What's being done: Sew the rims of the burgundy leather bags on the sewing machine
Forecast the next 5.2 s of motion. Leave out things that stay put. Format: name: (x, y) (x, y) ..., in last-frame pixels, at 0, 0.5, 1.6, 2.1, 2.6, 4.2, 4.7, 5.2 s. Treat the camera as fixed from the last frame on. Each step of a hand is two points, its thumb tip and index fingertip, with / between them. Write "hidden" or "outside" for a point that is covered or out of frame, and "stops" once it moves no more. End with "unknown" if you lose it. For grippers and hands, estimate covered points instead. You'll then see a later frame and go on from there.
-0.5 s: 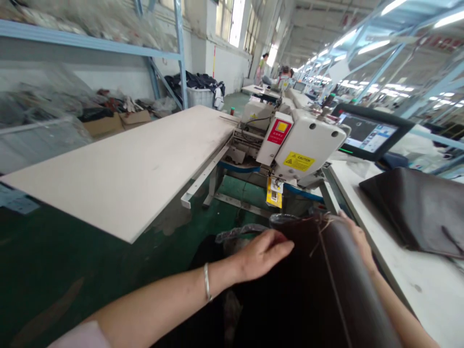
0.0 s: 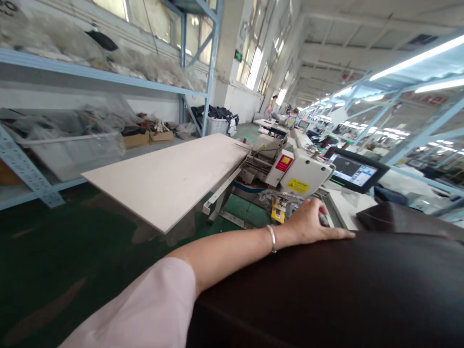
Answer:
burgundy leather bag: (334, 295) (262, 298) (252, 239) (255, 235) (254, 236) stops
left hand: (359, 241)/(325, 219) (272, 228)/(254, 235) (267, 195)/(262, 196) (268, 193)/(263, 195) (267, 194)/(262, 196) (264, 195)/(255, 201) stops

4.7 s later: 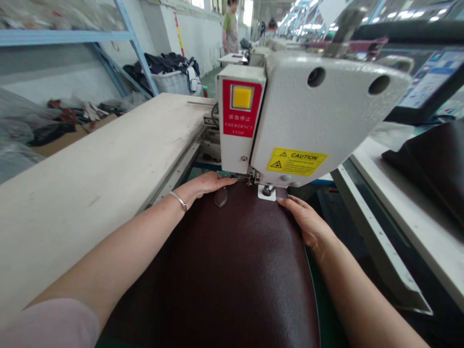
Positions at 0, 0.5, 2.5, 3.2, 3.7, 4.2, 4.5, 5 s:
burgundy leather bag: (232, 271) (231, 271) outside (294, 300) (294, 268) (293, 265) stops
right hand: (278, 198)/(280, 195) (276, 201)/(277, 198) (242, 265)/(254, 267) (305, 222)/(318, 230) (307, 195)/(318, 206) stops

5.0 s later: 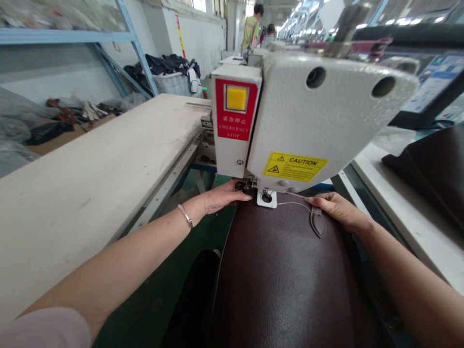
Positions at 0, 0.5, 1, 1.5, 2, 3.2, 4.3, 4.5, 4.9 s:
burgundy leather bag: (290, 274) (290, 272) (291, 272) (291, 273) (290, 272) (293, 284) (294, 279) stops
left hand: (254, 199)/(258, 191) (252, 198)/(259, 188) (254, 208)/(261, 186) (254, 204)/(263, 183) (254, 204)/(262, 187) (263, 213)/(264, 189) (265, 213)/(255, 186) (265, 216)/(265, 197) (265, 218)/(265, 200)
right hand: (306, 199)/(317, 211) (307, 198)/(317, 210) (307, 200)/(317, 212) (306, 198)/(316, 210) (307, 198)/(319, 209) (288, 204)/(295, 209) (292, 202)/(301, 210) stops

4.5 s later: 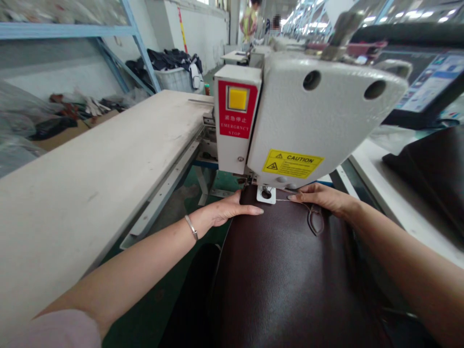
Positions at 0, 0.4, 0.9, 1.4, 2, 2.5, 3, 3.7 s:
left hand: (264, 211)/(265, 194) (264, 213)/(265, 196) (263, 212)/(261, 193) (260, 211)/(263, 193) (261, 211)/(264, 193) (263, 212)/(264, 194) (262, 212)/(263, 194) (268, 213)/(256, 190)
right hand: (291, 199)/(300, 205) (291, 199)/(297, 206) (290, 199)/(295, 206) (289, 199)/(292, 207) (286, 198)/(288, 204) (286, 198)/(290, 206) (286, 198)/(285, 202) (290, 199)/(293, 208)

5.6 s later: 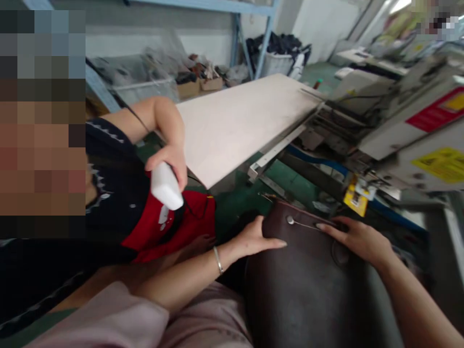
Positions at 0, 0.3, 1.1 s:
left hand: (288, 246)/(273, 222) (286, 228)/(285, 211) (272, 209)/(270, 207)

